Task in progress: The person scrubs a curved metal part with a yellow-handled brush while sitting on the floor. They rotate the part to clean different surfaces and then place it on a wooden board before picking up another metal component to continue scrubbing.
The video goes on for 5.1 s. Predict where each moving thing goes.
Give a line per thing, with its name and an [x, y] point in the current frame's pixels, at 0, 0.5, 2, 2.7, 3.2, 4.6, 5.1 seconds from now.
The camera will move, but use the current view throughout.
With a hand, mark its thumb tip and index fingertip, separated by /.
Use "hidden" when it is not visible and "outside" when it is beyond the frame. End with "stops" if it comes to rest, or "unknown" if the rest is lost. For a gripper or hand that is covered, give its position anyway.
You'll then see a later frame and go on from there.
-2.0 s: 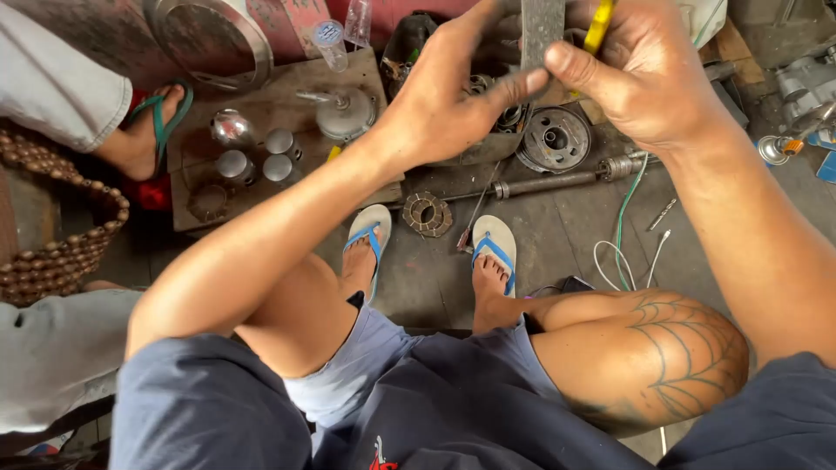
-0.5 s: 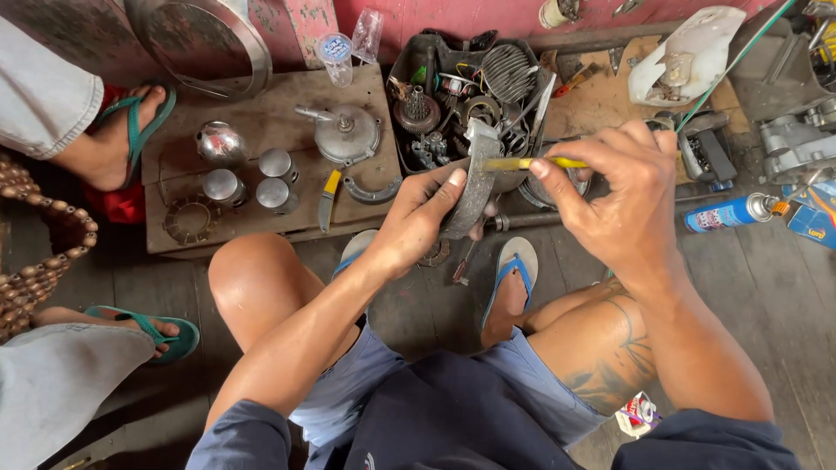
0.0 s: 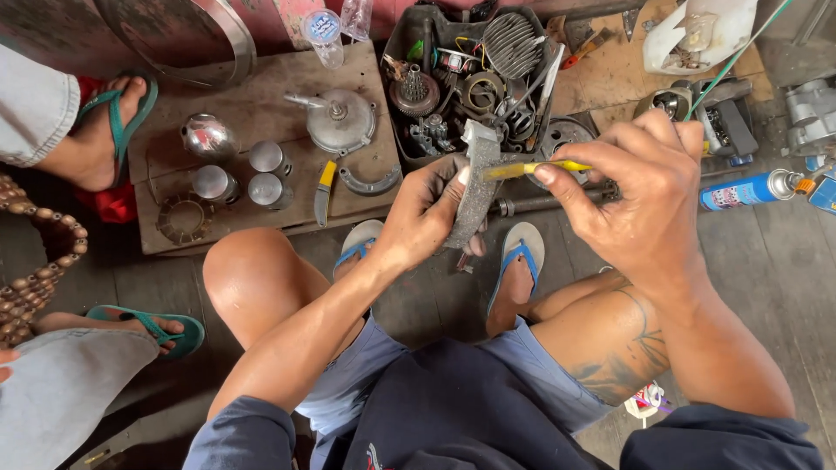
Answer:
curved metal brake shoe: [475, 185] [475, 187] [482, 193] [469, 182] [455, 174] [462, 131] [528, 144]
yellow-handled wire brush: [555, 167] [557, 174] [550, 208] [548, 210] [533, 223] [542, 145] [649, 128]
left hand: [473, 171]/[482, 198] [472, 174]/[477, 202] [478, 186]/[479, 212] [464, 164]/[488, 176] [446, 149]/[476, 157] [462, 139]/[468, 148] [495, 189]/[472, 128]
right hand: [524, 187]/[548, 172] [521, 190]/[546, 178] [516, 225]/[545, 206] [503, 228]/[536, 213] [490, 236]/[518, 218] [499, 187]/[512, 159] [601, 156]/[598, 128]

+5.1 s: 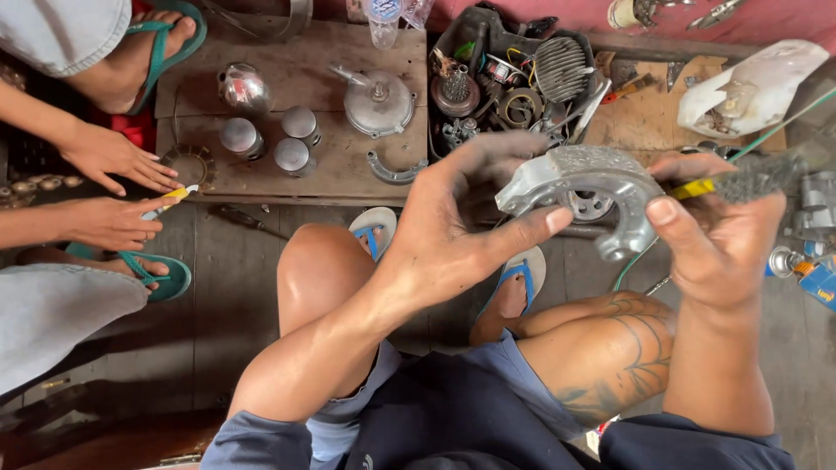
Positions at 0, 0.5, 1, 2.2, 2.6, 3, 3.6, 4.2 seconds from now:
curved metal brake shoe: [590, 176] [578, 214] [561, 197] [552, 194] [547, 187] [544, 181] stops
yellow-handled wire brush: [705, 187] [747, 241] [646, 244] [631, 234] [601, 229] [600, 225] [614, 235] [588, 245]
left hand: [564, 216]/[548, 150] [558, 222]/[559, 217] [545, 224]/[542, 195] [544, 222]/[533, 210] [545, 226]/[527, 209] [537, 223]/[515, 212] [538, 231]/[517, 221] [543, 223]/[521, 213]
right hand: [653, 203]/[652, 175] [750, 265]/[715, 231] [653, 239]/[663, 241] [632, 230]/[638, 191] [589, 215]/[604, 200] [578, 210]/[591, 202] [593, 218]/[601, 209] [577, 222]/[580, 218]

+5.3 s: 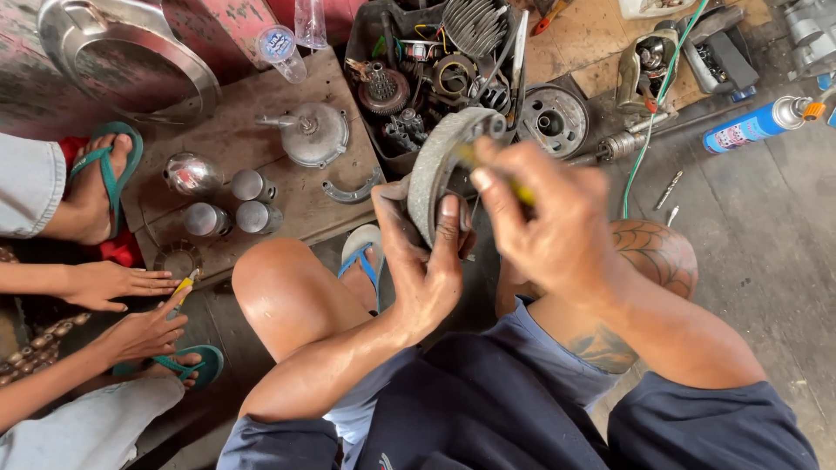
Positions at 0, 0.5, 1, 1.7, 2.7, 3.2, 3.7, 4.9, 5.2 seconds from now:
curved metal brake shoe: [439, 157] [438, 152] [437, 164] [428, 161] [448, 186] [447, 184] [455, 195] [461, 199] [465, 205]
yellow-handled wire brush: [517, 189] [496, 210] [517, 200] [503, 199] [568, 186] [582, 187] [581, 204] [567, 212] [561, 215]
left hand: [450, 205]/[428, 206] [452, 205]/[428, 204] [449, 216]/[424, 213] [441, 208]/[419, 208] [452, 199]/[452, 195] [455, 206]/[452, 191] [464, 212]/[462, 199] [468, 218]/[465, 203] [472, 220]/[470, 208]
right hand: [480, 176]/[486, 171] [476, 192]/[485, 189] [492, 180]/[500, 171] [479, 175]/[484, 168] [518, 191]/[531, 184] [529, 189]/[546, 181] [526, 204]/[540, 198] stops

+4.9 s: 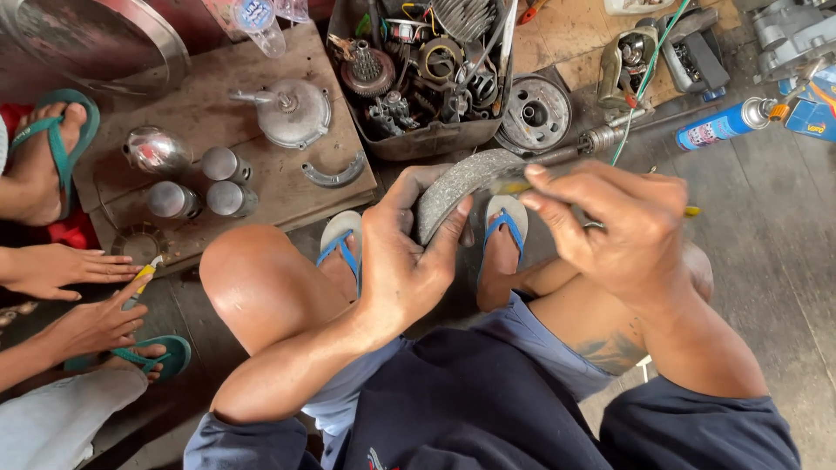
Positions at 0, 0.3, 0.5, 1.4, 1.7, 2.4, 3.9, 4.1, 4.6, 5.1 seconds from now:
curved metal brake shoe: [461, 179] [464, 186] [454, 182] [473, 208] [466, 167] [457, 143] [441, 149] [449, 148] [461, 139] [467, 135]
yellow-handled wire brush: [568, 196] [561, 199] [720, 144] [639, 230] [560, 207] [593, 178] [553, 151] [551, 165] [561, 161] [574, 140]
left hand: [467, 199]/[464, 184] [471, 202]/[469, 190] [449, 201]/[448, 199] [455, 246]/[456, 204] [415, 204]/[445, 186] [416, 152]/[432, 186] [417, 176]/[449, 161] [426, 177]/[458, 145] [434, 171]/[467, 139] [442, 164]/[479, 148]
right hand: [529, 188]/[544, 186] [529, 186]/[540, 183] [681, 113]/[695, 108] [620, 236]/[672, 189] [567, 215]/[575, 220] [555, 162]/[564, 161] [493, 150]/[517, 149] [498, 156]/[519, 154] [511, 144]/[535, 142] [508, 137]/[533, 138]

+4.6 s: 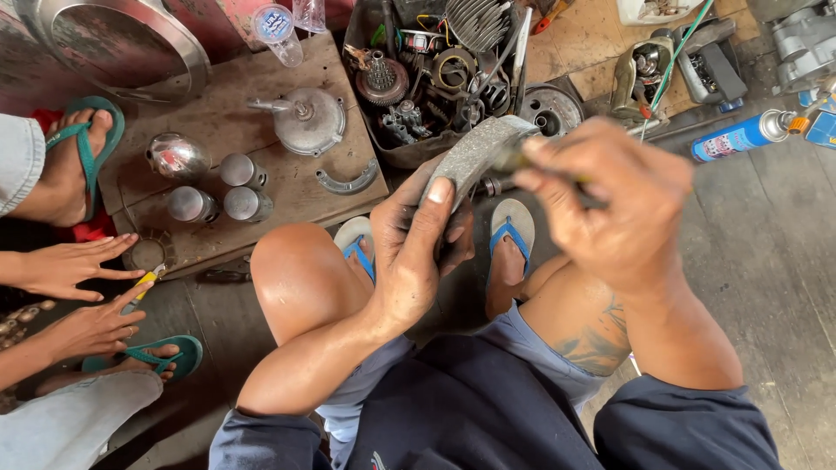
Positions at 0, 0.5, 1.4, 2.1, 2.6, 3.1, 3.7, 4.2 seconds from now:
curved metal brake shoe: [470, 154] [476, 150] [436, 133] [450, 139] [461, 141] [463, 140] [470, 141] [475, 132]
yellow-handled wire brush: [568, 176] [582, 156] [519, 160] [523, 175] [518, 192] [543, 181] [512, 203] [565, 178]
left hand: [443, 185]/[476, 153] [451, 178]/[487, 162] [400, 182]/[431, 218] [420, 178]/[458, 167] [423, 179]/[452, 225] [432, 173]/[456, 215] [438, 180]/[463, 222] [453, 154]/[464, 194]
right hand: [519, 159]/[543, 157] [517, 153]/[541, 153] [477, 157]/[495, 140] [473, 174]/[495, 172] [489, 177]/[512, 172] [505, 158]/[523, 158] [490, 180]/[515, 172] [563, 144]/[544, 146]

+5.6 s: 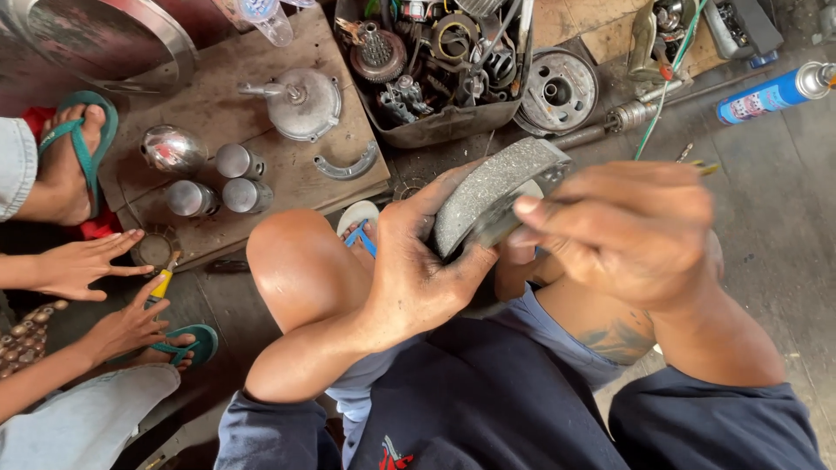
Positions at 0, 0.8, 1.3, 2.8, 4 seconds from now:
yellow-handled wire brush: [568, 209] [594, 216] [594, 222] [612, 180] [571, 192]
left hand: [489, 227]/[499, 165] [495, 249]/[505, 174] [494, 251]/[502, 179] [474, 243]/[488, 167] [479, 231]/[485, 159]
right hand: [521, 215]/[537, 205] [542, 230]/[562, 220] [540, 228]/[564, 216] [575, 172]/[586, 185] [520, 201]/[543, 193]

